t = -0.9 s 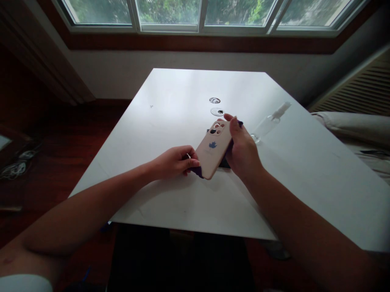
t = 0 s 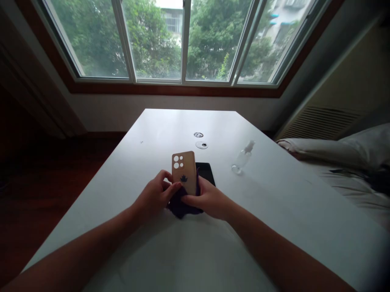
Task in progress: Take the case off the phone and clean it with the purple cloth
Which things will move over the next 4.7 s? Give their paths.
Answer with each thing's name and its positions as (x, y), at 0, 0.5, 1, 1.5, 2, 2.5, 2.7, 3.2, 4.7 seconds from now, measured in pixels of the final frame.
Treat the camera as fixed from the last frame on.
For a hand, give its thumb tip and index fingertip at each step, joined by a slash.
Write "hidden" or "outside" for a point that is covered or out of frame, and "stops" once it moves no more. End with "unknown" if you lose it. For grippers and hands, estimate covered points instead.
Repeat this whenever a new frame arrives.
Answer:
beige phone case: (185, 174) (180, 174) (170, 174) (174, 189) (174, 193) (176, 199) stops
purple cloth: (183, 204) (183, 204) (196, 181) (195, 163) (188, 171) (192, 179) (193, 179) stops
left hand: (180, 182)/(173, 183) (176, 176)/(177, 179) (167, 168)/(167, 167) (179, 181)/(177, 176) (180, 184)/(179, 178) (184, 190)/(182, 182) (184, 188)/(182, 180) (185, 189)/(184, 180) (183, 190)/(185, 178)
right hand: (182, 199)/(179, 180) (181, 195)/(180, 183) (198, 174)/(194, 171) (204, 167)/(196, 160) (192, 174)/(190, 170) (187, 179)/(187, 176) (188, 179)/(188, 175) (192, 174)/(192, 173) (192, 174)/(191, 172)

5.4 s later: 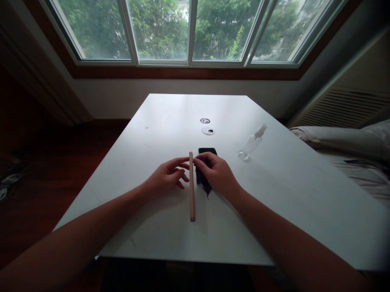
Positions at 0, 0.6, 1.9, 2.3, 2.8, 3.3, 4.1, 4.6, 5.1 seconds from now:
beige phone case: (192, 186) (193, 196) (199, 186) (197, 183) (194, 183) (181, 170) (190, 166) (200, 169) (204, 161)
purple cloth: (203, 178) (199, 183) (190, 163) (190, 161) (185, 159) (181, 152) (204, 162) (212, 173) (186, 179)
left hand: (188, 171)/(192, 160) (189, 168)/(187, 171) (182, 163)/(180, 165) (184, 167)/(181, 158) (183, 168)/(180, 159) (172, 159)/(170, 164) (188, 177)/(188, 186) (193, 192)/(195, 194) (181, 169)/(180, 172)
right hand: (195, 159)/(194, 161) (190, 165)/(186, 168) (191, 166)/(190, 162) (193, 166)/(190, 161) (192, 168)/(192, 161) (178, 190)/(181, 161) (195, 161)/(191, 160) (205, 147)/(191, 162) (217, 158)/(206, 139)

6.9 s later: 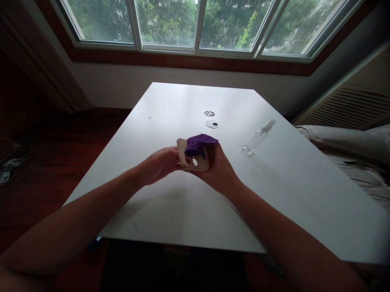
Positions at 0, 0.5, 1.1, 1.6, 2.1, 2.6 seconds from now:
beige phone case: (193, 157) (193, 159) (194, 161) (182, 179) (177, 172) (186, 166)
purple cloth: (200, 144) (200, 145) (201, 147) (217, 149) (184, 174) (192, 154)
left hand: (183, 153)/(193, 158) (182, 143)/(188, 144) (194, 160)/(195, 155) (186, 152)/(184, 150) (179, 146)/(178, 142) (179, 143)/(180, 137)

